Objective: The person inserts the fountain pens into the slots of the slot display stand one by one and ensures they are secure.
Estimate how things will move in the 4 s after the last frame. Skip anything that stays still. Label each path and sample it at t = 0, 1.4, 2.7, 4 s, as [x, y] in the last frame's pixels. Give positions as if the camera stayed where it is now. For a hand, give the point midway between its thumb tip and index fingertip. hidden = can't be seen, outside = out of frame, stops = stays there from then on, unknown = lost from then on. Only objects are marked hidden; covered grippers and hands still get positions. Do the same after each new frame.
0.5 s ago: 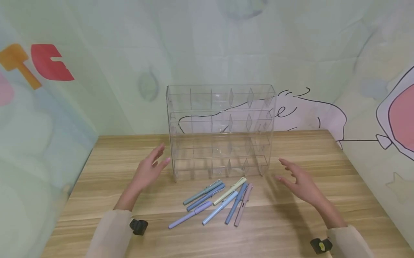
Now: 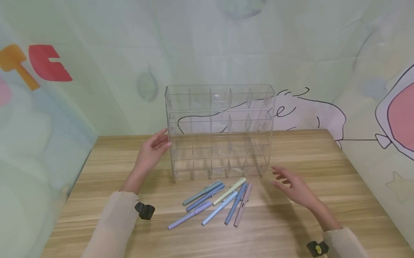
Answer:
dusty pink fountain pen: [243, 205] [243, 205] [243, 204] [248, 195]
right hand: [263, 174] [240, 190] [244, 191] [254, 183]

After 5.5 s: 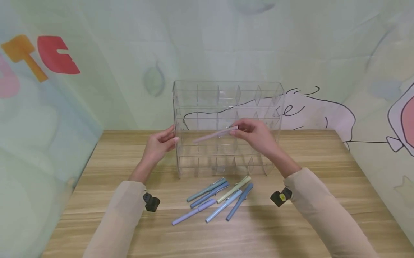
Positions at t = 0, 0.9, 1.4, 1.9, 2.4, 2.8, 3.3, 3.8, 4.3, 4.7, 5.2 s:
dusty pink fountain pen: [216, 134] [199, 141] [196, 142] stops
right hand: [223, 132] [202, 138] [199, 139] [200, 140] [200, 141] [201, 142] [212, 144] [234, 163] [245, 183] [244, 188] [243, 188]

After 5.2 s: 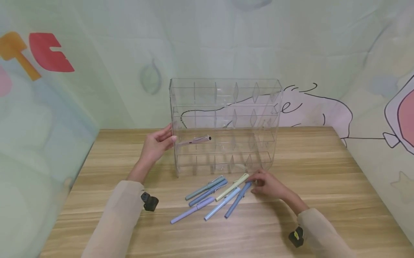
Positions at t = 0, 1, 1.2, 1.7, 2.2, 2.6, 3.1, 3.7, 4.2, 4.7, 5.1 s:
dark blue fountain pen: [239, 199] [241, 200] [243, 199] [246, 198] [249, 178] [243, 154] [233, 135] [219, 136] [214, 139] stops
right hand: [241, 186] [246, 191] [249, 190] [252, 188] [257, 171] [252, 149] [241, 131] [225, 133] [218, 136] stops

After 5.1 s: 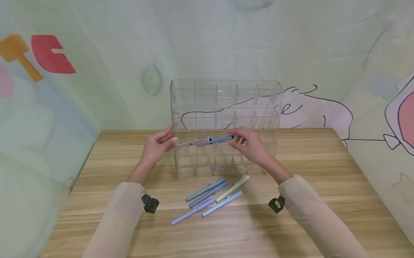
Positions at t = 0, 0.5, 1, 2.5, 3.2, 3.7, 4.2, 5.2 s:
right hand: [220, 138] [220, 140] [221, 140] [233, 193] [230, 193] [230, 194] [230, 195] [235, 192]

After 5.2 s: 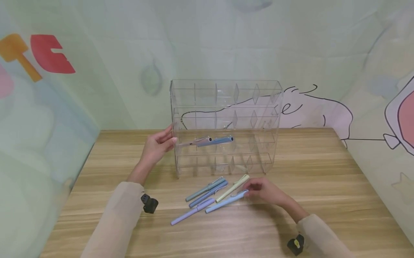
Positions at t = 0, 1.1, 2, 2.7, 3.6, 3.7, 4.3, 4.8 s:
light blue fountain pen: [227, 201] [249, 160] [243, 135] [237, 141] stops
right hand: [235, 192] [256, 150] [252, 130] [241, 137] [243, 136] [244, 136] [243, 137] [245, 140]

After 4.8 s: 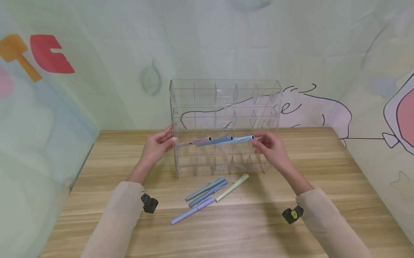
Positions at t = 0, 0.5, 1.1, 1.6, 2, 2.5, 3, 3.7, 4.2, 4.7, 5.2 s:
pale yellow fountain pen: [232, 188] [232, 188] [232, 188] [231, 188] [231, 188] [232, 189] [233, 189] [236, 190] [241, 188] [245, 185] [250, 178]
right hand: [244, 140] [240, 165] [237, 179] [237, 180] [237, 181] [238, 183] [240, 185] [243, 187] [248, 185] [251, 179] [256, 174]

